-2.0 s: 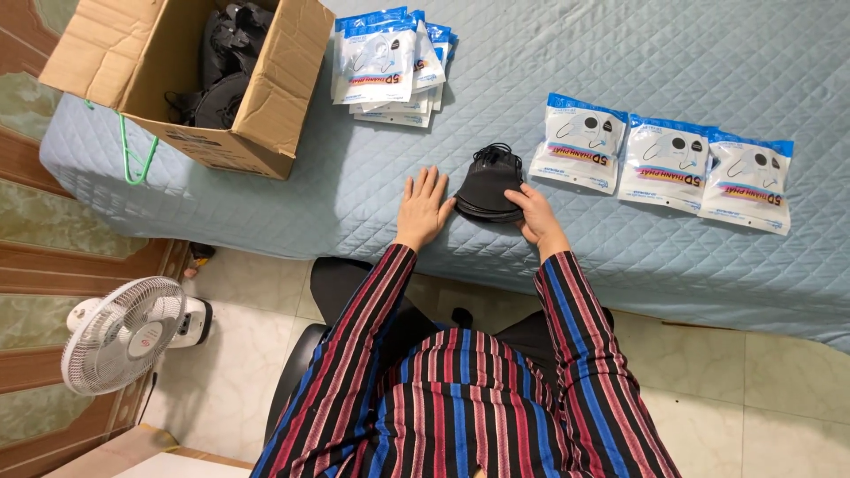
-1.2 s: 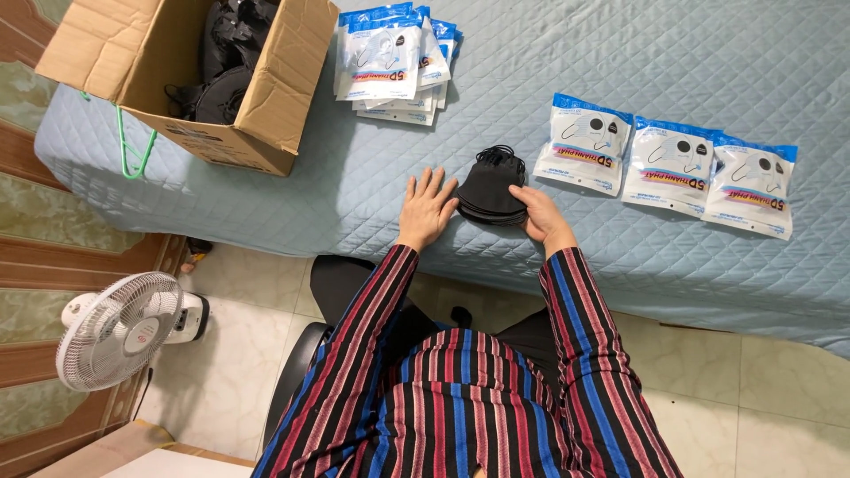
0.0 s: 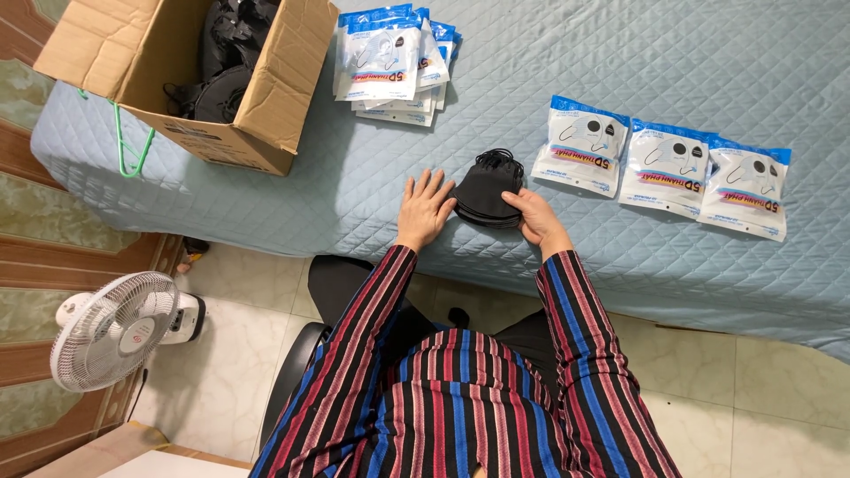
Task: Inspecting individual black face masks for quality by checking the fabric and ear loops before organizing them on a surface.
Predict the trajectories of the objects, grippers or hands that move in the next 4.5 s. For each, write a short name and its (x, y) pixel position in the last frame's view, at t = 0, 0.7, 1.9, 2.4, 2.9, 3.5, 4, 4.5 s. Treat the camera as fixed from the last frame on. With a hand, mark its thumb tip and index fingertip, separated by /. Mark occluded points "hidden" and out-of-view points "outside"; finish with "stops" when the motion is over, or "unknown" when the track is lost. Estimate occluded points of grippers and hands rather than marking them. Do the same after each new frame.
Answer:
black face mask: hidden hidden hidden (487, 180) (462, 168) (432, 177) (439, 180) (440, 183)
left hand: (458, 200)/(455, 180) (458, 201)/(454, 181) (470, 194)/(459, 177) (465, 196)/(460, 187) (437, 172)/(434, 167) (416, 183)/(412, 163) (447, 186)/(434, 154) (456, 197)/(449, 167)

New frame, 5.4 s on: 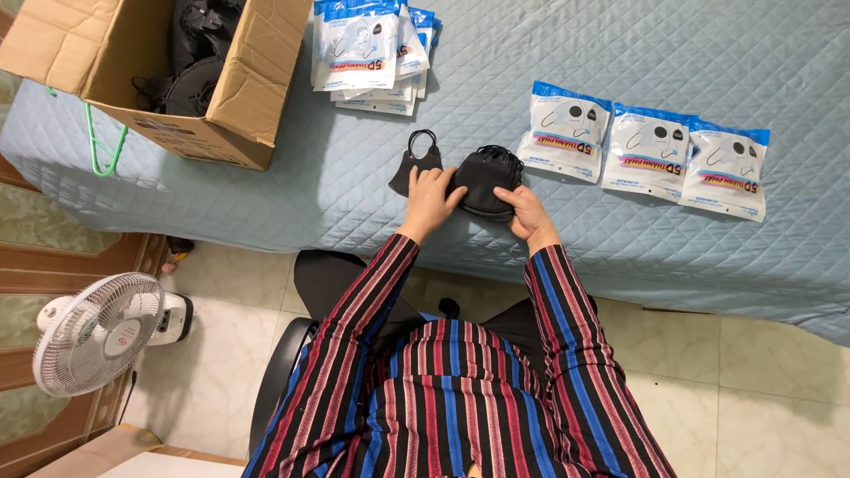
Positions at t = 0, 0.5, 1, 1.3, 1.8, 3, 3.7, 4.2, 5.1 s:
black face mask: hidden (481, 170) (453, 157) (416, 151) (421, 163) (416, 174) stops
left hand: (467, 189)/(455, 169) (461, 186)/(460, 178) (428, 159)/(428, 146) (395, 162)/(393, 148) (404, 174)/(405, 157) (429, 205)/(401, 151) (428, 200)/(402, 153) (426, 190)/(394, 148) (470, 192)/(454, 166)

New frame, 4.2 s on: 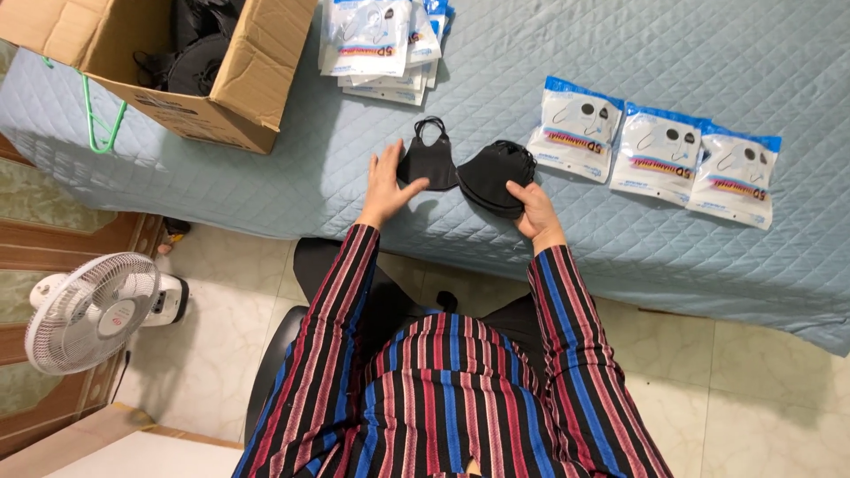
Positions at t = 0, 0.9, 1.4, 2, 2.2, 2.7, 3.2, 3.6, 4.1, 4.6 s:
black face mask: hidden hidden (487, 167) (456, 154) (422, 134) (420, 140) (426, 160) (429, 164) stops
left hand: (432, 184)/(401, 139) (476, 188)/(461, 161) (470, 182)/(466, 176) (428, 157)/(429, 145) (396, 148)/(395, 139) (394, 153)/(391, 143) (401, 168)/(402, 155) (401, 170)/(401, 155) (410, 170)/(397, 148) (436, 200)/(413, 150)

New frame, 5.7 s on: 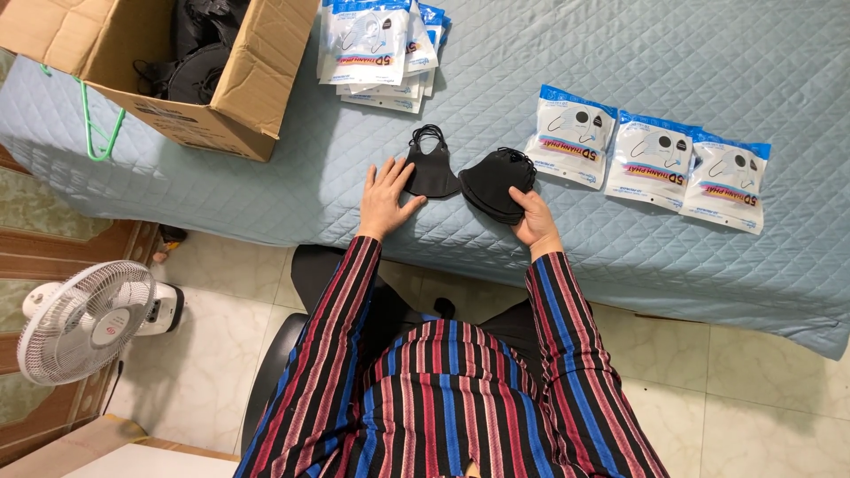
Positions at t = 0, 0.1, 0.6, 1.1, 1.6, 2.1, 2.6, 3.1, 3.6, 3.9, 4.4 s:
left hand: (429, 197)/(415, 162) (429, 198)/(415, 163) (429, 197)/(415, 163) (429, 182)/(413, 149) (454, 196)/(444, 160) stops

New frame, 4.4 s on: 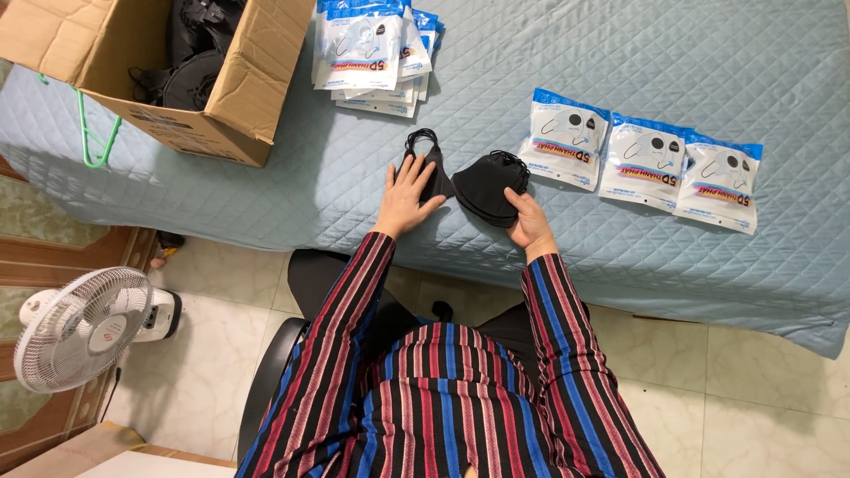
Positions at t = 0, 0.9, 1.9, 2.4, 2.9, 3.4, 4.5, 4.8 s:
black face mask: hidden (483, 181) (439, 153) (426, 167) (427, 173) (420, 170) stops
left hand: (447, 198)/(436, 162) (464, 192)/(456, 164) (409, 155)/(409, 145) (400, 173)/(400, 159) (402, 176)/(404, 161) (419, 185)/(396, 154) (426, 203)/(403, 154) (427, 203)/(406, 158)

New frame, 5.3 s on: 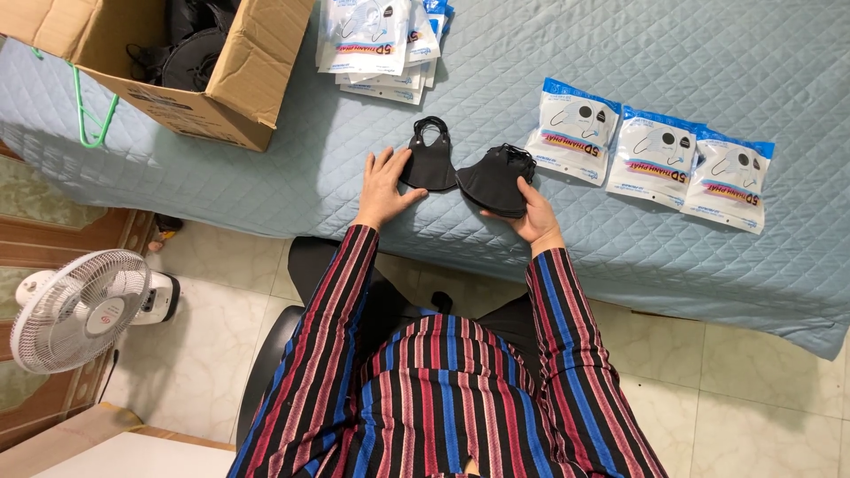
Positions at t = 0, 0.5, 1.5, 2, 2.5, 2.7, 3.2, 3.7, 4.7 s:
black face mask: hidden hidden hidden hidden hidden (487, 177) (479, 179) (425, 141) (429, 163)
left hand: (430, 193)/(411, 148) (433, 170)/(416, 139) (471, 188)/(461, 156) (472, 195)/(461, 167) (470, 200)/(459, 181) (471, 195)/(466, 170) (451, 176)/(453, 166) (397, 147)/(397, 139) (435, 195)/(409, 137)
right hand: (520, 174)/(495, 172) (511, 180)/(495, 168) stops

